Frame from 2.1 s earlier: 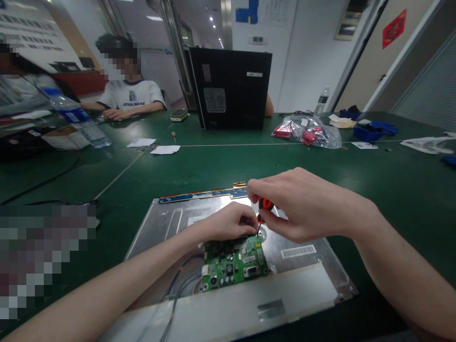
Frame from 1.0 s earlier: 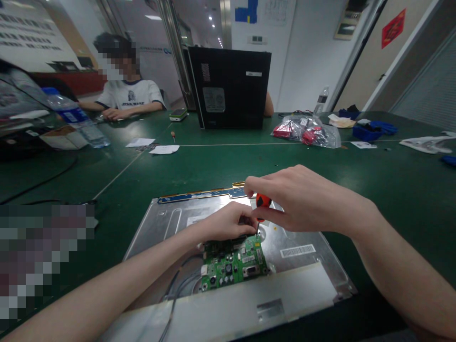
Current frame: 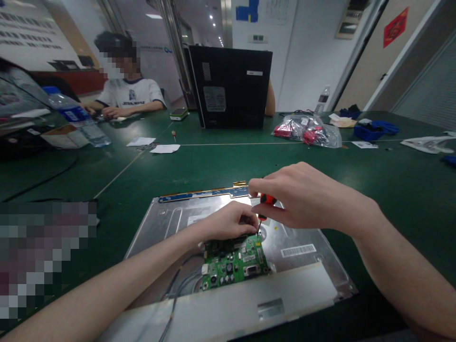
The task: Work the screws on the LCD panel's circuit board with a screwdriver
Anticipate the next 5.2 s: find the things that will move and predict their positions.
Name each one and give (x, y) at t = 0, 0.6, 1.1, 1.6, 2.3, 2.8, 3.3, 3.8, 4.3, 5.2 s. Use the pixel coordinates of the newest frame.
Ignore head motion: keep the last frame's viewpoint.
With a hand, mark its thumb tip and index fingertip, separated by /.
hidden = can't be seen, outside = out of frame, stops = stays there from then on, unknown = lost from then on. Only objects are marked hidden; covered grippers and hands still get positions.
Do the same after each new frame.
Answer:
right hand: (260, 208)/(261, 204) (260, 210)/(262, 204) (259, 209)/(259, 203) (258, 208)/(257, 201) (259, 211)/(261, 205) (259, 210)/(259, 202) (260, 209)/(261, 202) (260, 208)/(260, 205) (256, 206)/(260, 201) (252, 201)/(260, 199)

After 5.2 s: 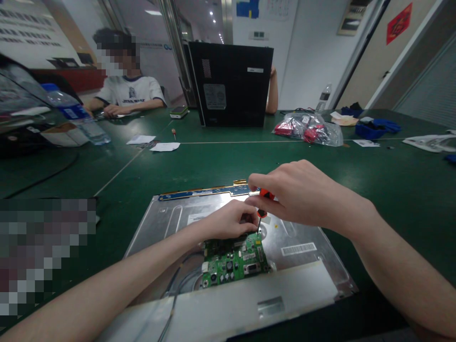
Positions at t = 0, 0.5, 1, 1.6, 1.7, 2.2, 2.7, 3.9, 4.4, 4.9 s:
orange and black screwdriver: (265, 198) (263, 200) (266, 199) (264, 198) (264, 208) (264, 209) (266, 199) (264, 202) (264, 202) (265, 199)
right hand: (252, 199)/(261, 197) (258, 203)/(258, 196) (257, 203)/(257, 195) (251, 201)/(258, 192) (251, 196)/(260, 189) (253, 198)/(261, 192) (253, 203)/(260, 197) (261, 210)/(260, 198) (263, 211)/(262, 200) (261, 205)/(261, 199)

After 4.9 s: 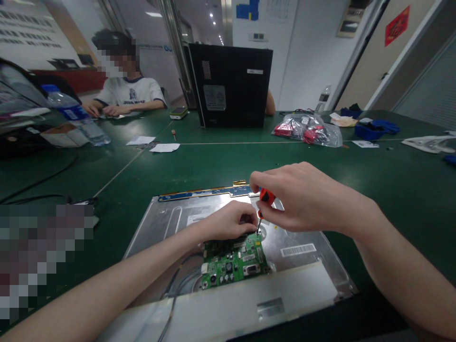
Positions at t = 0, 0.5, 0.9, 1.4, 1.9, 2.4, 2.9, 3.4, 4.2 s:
right hand: (260, 206)/(261, 200) (264, 213)/(257, 201) (262, 208)/(259, 200) (261, 211)/(258, 199) (257, 207)/(256, 192) (252, 204)/(264, 194) (251, 207)/(262, 196) (251, 203)/(261, 197) (252, 209)/(261, 197)

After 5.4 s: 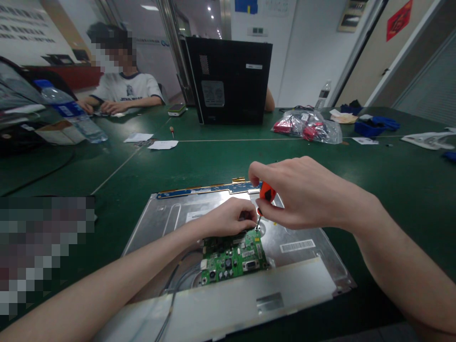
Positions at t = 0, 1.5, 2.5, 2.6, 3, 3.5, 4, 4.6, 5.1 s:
orange and black screwdriver: (265, 198) (265, 197) (264, 194) (263, 196) (263, 196) (262, 195) (262, 196) (270, 192) (275, 184)
left hand: (254, 224)/(253, 227) (255, 230)/(257, 229) (255, 230)/(256, 228) (255, 230)/(256, 230) (255, 230)/(256, 228) (255, 230)/(257, 229) (255, 230)/(256, 229) (255, 230)/(258, 230) (249, 206)/(250, 206)
right hand: (258, 203)/(259, 193) (256, 203)/(257, 190) (259, 200)/(255, 187) (256, 202)/(257, 188) (264, 203)/(260, 194) (259, 200)/(260, 193) (259, 200)/(255, 191) (260, 196)/(261, 186) (267, 188)/(270, 180)

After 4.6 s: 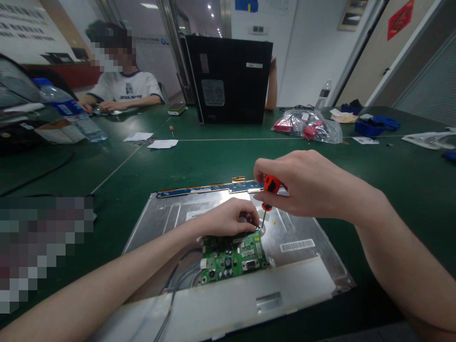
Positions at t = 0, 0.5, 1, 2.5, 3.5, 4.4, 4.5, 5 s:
orange and black screwdriver: (269, 191) (275, 183) (277, 183) (236, 212) (230, 220) (229, 227) (228, 229) (226, 232)
left hand: (255, 229)/(257, 229) (249, 205)/(249, 205) (215, 220)/(214, 216) (201, 279)/(210, 277) (198, 279)/(213, 276) (197, 277)/(208, 274) (199, 277)/(207, 275) (204, 282)/(211, 277)
right hand: (260, 195)/(261, 186) (267, 188)/(269, 179) (268, 189)/(271, 179) (236, 185)/(239, 179) (227, 203)/(231, 191) (227, 206)/(232, 193) (226, 209)/(231, 195) (224, 213)/(229, 200)

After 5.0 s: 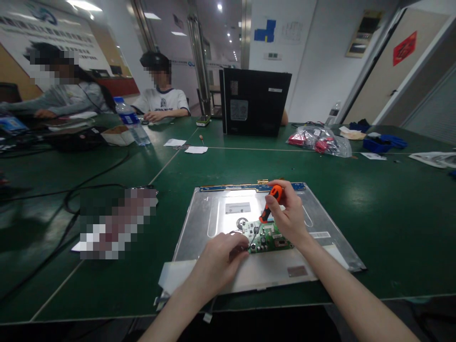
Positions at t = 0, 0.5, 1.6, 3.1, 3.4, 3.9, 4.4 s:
orange and black screwdriver: (267, 211) (267, 213) (263, 221) (250, 226) (251, 221) (251, 224) (252, 225)
right hand: (266, 197)/(268, 189) (268, 200)/(269, 191) (265, 210)/(267, 198) (251, 231)/(247, 224) (251, 225)/(248, 219) (255, 229)/(250, 224) (252, 231)/(251, 224)

